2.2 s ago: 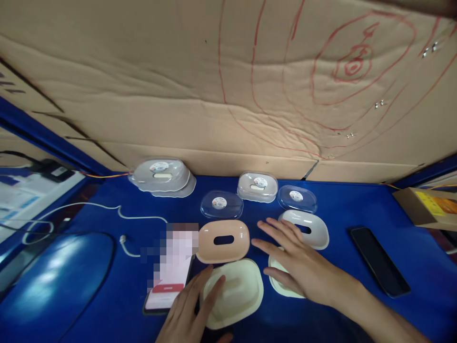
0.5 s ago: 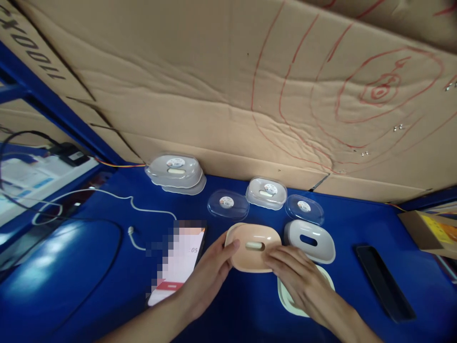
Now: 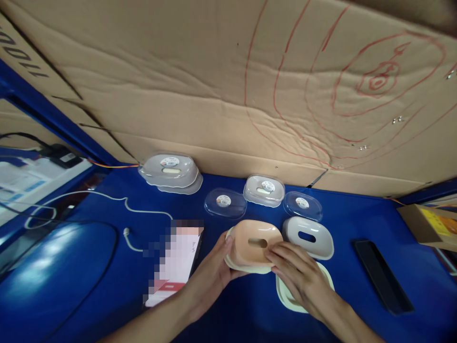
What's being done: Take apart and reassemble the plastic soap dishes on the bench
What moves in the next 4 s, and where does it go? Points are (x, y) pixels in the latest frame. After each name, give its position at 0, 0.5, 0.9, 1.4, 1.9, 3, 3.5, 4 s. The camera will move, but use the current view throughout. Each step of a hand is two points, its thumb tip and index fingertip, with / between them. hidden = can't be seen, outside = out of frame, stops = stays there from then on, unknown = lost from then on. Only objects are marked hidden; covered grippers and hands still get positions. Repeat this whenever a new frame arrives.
peach slotted soap tray: (256, 244) (250, 247) (258, 273) (259, 276) (251, 253) (248, 249) (243, 222) (232, 207)
cream soap dish base: (249, 254) (250, 249) (257, 273) (257, 274) (249, 253) hidden hidden hidden
clear lid with sticker: (225, 203) (225, 203) (225, 203) (247, 215) (253, 252) (249, 246) (242, 219) (231, 202)
cream soap dish base: (304, 287) (304, 287) (304, 287) (304, 287) (304, 287) (304, 287) (304, 287) (316, 287)
left hand: (232, 232)/(247, 229) (235, 236)/(243, 230) (242, 247)/(250, 247) (242, 249)/(250, 249) (233, 235)/(247, 236) (244, 248)/(231, 224) (235, 235)/(224, 203) (226, 218)/(226, 194)
right hand: (276, 270)/(264, 256) (269, 280)/(255, 265) (236, 223)/(227, 207) (250, 230)/(248, 211) (264, 282)/(254, 249) (262, 274)/(252, 245) (286, 287)/(273, 261) (304, 313)/(281, 297)

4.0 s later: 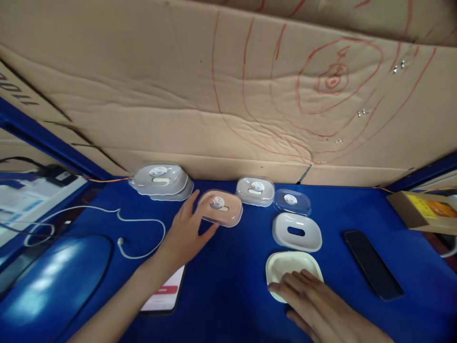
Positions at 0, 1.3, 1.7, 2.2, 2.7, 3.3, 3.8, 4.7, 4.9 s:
peach slotted soap tray: (220, 209) (212, 204) stops
clear lid with sticker: (219, 205) (211, 200) stops
gray slotted soap tray: (297, 232) (292, 229) (259, 256) (252, 258) (245, 257) (247, 273) (247, 268) (295, 210) (298, 208)
cream soap dish base: (294, 276) (242, 258) (240, 246) (251, 257) (245, 255) hidden hidden hidden hidden
clear lid with sticker: (292, 201) (292, 201) (292, 201) (292, 201) (288, 228) (258, 274) (250, 264) (296, 206) (297, 204)
left hand: (215, 220)/(214, 197) (229, 241)/(242, 242) (234, 241)/(257, 241) (233, 243)/(248, 246) (231, 238)/(245, 240) (240, 255)/(255, 254) (235, 251)/(247, 248) (241, 255)/(250, 249) (240, 256)/(248, 251)
right hand: (293, 306)/(270, 292) (282, 242)/(278, 229) (262, 286)/(244, 273) (280, 241)/(274, 221) (283, 238)/(281, 216) (266, 302)/(247, 271) (257, 301)/(247, 264) (298, 224)/(294, 202) (272, 218)/(268, 193)

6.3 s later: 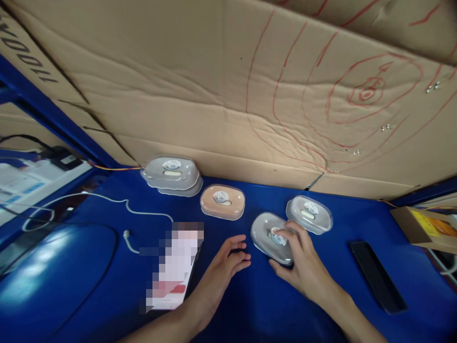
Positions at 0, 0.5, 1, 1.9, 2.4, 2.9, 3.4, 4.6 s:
gray slotted soap tray: (273, 239) (276, 232) (257, 262) (265, 299) (266, 295) (261, 253) (275, 238) (271, 217)
cream soap dish base: hidden hidden (254, 272) (265, 299) (264, 296) (253, 274) (267, 277) (261, 259)
clear lid with sticker: (275, 235) (278, 229) (262, 255) (263, 225) (274, 195) stops
left hand: (244, 251)/(247, 239) (238, 243)/(245, 234) (237, 235)/(262, 245) (254, 255)/(268, 275) (248, 249)/(257, 271) (238, 236)/(254, 244) (253, 261)/(248, 234) (262, 277)/(268, 257)
right hand: (276, 256)/(275, 233) (275, 249)/(283, 223) (271, 300)/(268, 244) (268, 254)/(258, 240) (283, 257)/(268, 244) (270, 279)/(261, 256) (283, 252)/(276, 243) (305, 223)/(305, 205)

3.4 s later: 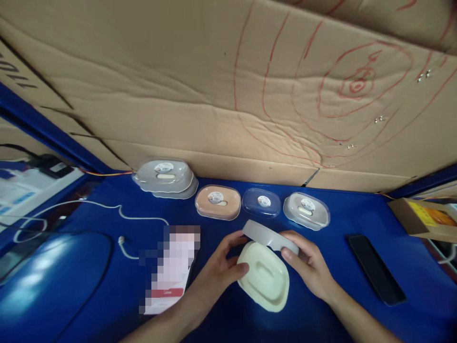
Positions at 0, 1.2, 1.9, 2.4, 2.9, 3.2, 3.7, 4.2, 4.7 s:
gray slotted soap tray: (306, 211) (304, 210) (270, 252) (264, 257) (268, 265) (267, 266) (271, 257) (286, 239) (310, 220)
cream soap dish base: hidden hidden (273, 250) (271, 253) (272, 264) (269, 264) (273, 256) (273, 259) (280, 274)
clear lid with sticker: (307, 207) (305, 207) (271, 245) (273, 243) (300, 200) (301, 195) stops
gray slotted soap tray: (270, 237) (268, 217) stops
cream soap dish base: (264, 276) (259, 258) (255, 250) stops
left hand: (248, 261)/(245, 234) (260, 277)/(265, 256) (232, 251)/(265, 244) (235, 244)/(263, 241) (236, 245)/(264, 253) (236, 246)/(265, 253) (237, 246)/(265, 250) (243, 253)/(265, 254) (253, 263)/(271, 258)
right hand: (279, 251)/(272, 242) (302, 220)/(302, 202) (279, 268)/(277, 231) (281, 272)/(276, 233) (303, 212)/(304, 196) (302, 220)/(299, 200) (275, 290)/(268, 245) (302, 254)/(288, 231) (310, 240)/(301, 226)

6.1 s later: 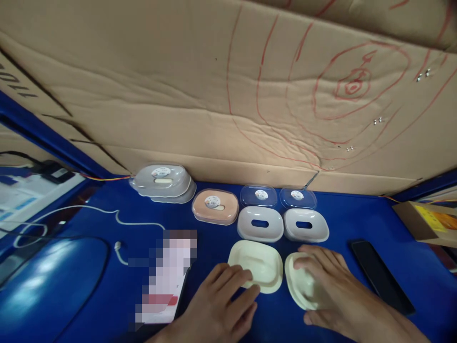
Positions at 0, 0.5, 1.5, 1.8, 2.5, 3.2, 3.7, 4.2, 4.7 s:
peach slotted soap tray: (215, 207) (215, 207) (226, 222) (229, 246) (229, 264) (236, 272) (238, 263) (225, 227) (221, 225)
cream soap dish base: hidden hidden hidden hidden (230, 264) (233, 273) (235, 280) (228, 274) (231, 268)
clear lid with sticker: (214, 203) (214, 203) (224, 219) (227, 244) (222, 205) (218, 199) stops
cream soap dish base: (308, 280) (311, 268) (338, 267) (338, 267) (338, 267) (338, 267) (338, 267) (338, 267) (335, 263)
cream soap dish base: (256, 266) (258, 265) (268, 265) (277, 267) (291, 273) stops
left hand: (250, 306)/(264, 289) (251, 285)/(256, 251) (224, 235)/(230, 208) (230, 270)/(234, 232) (231, 227)/(228, 200) (236, 263)/(239, 270) (230, 254)/(226, 277) (226, 242)/(231, 236) (238, 286)/(244, 251)
right hand: (311, 312)/(292, 270) (316, 288)/(292, 260) (274, 285)/(259, 272) (279, 288)/(267, 275) (261, 306)/(244, 283) (265, 297)/(244, 286) (270, 287)/(249, 274) (255, 303)/(242, 297) (318, 262)/(312, 252)

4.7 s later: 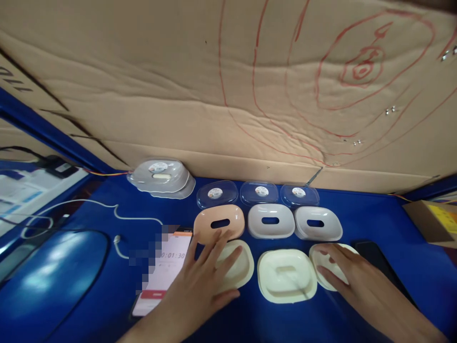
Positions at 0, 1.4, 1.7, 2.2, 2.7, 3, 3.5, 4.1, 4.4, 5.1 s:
cream soap dish base: (227, 266) (200, 265) stops
cream soap dish base: (336, 267) (324, 268) stops
gray slotted soap tray: (271, 221) (271, 221) (273, 222) (252, 275) (258, 281) (256, 269) (248, 262) (255, 278) (254, 273) (250, 270)
cream soap dish base: (287, 275) (265, 297) (263, 300) (254, 274) (258, 278) (256, 266) (249, 260) (256, 275) (255, 271) (251, 267)
clear lid with sticker: (259, 193) (259, 193) (259, 193) (259, 193) (258, 194) (255, 199) (255, 199) (260, 205) (265, 213) (250, 261)
left hand: (234, 284)/(241, 249) (239, 252)/(266, 262) (246, 260)/(265, 270) (231, 245)/(257, 251) (238, 257)/(253, 254) (233, 248)/(250, 247) (230, 242)/(243, 241) (236, 250)/(251, 252) (232, 246)/(249, 247) (226, 240)/(246, 243)
right hand: (319, 263)/(312, 253) (283, 248)/(275, 225) (283, 245)/(273, 232) (278, 302)/(255, 296) (268, 213)/(258, 193) (274, 227)/(262, 209) (261, 255)/(254, 225) (264, 223)/(260, 200) (272, 222)/(267, 202) (287, 298)/(266, 275)

